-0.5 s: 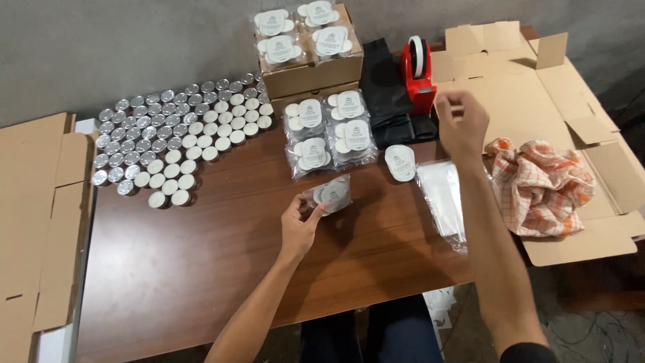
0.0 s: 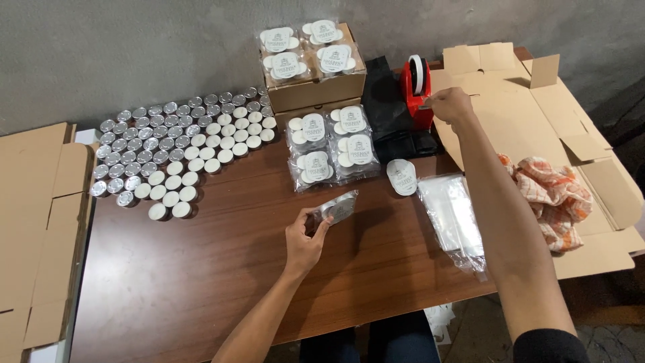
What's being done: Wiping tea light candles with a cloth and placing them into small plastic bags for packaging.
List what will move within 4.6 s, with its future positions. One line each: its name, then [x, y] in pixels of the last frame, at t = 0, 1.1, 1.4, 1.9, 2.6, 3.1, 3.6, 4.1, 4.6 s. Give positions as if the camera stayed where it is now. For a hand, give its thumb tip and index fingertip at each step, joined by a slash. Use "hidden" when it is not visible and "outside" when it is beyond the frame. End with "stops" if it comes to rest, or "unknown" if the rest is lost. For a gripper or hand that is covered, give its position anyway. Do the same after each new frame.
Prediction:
clear plastic bag of tea light candles: [338, 208] [335, 206] [334, 206] [335, 208] [354, 230] [356, 236] [343, 214] [310, 165] [314, 161]
left hand: [330, 219]/[326, 217] [327, 217]/[323, 215] [327, 217]/[323, 216] [326, 220]/[324, 212] [346, 243]/[352, 241] [353, 249]/[357, 248] [335, 224]/[328, 216] [306, 162]/[297, 162] [311, 161]/[281, 148]
right hand: [428, 100]/[428, 101] [427, 111]/[429, 118] [424, 112]/[430, 118] [416, 116]/[423, 120] [359, 227]/[355, 227] [360, 234]/[358, 218] [380, 212]/[372, 196] [374, 222]/[378, 210] [368, 227]/[371, 218]

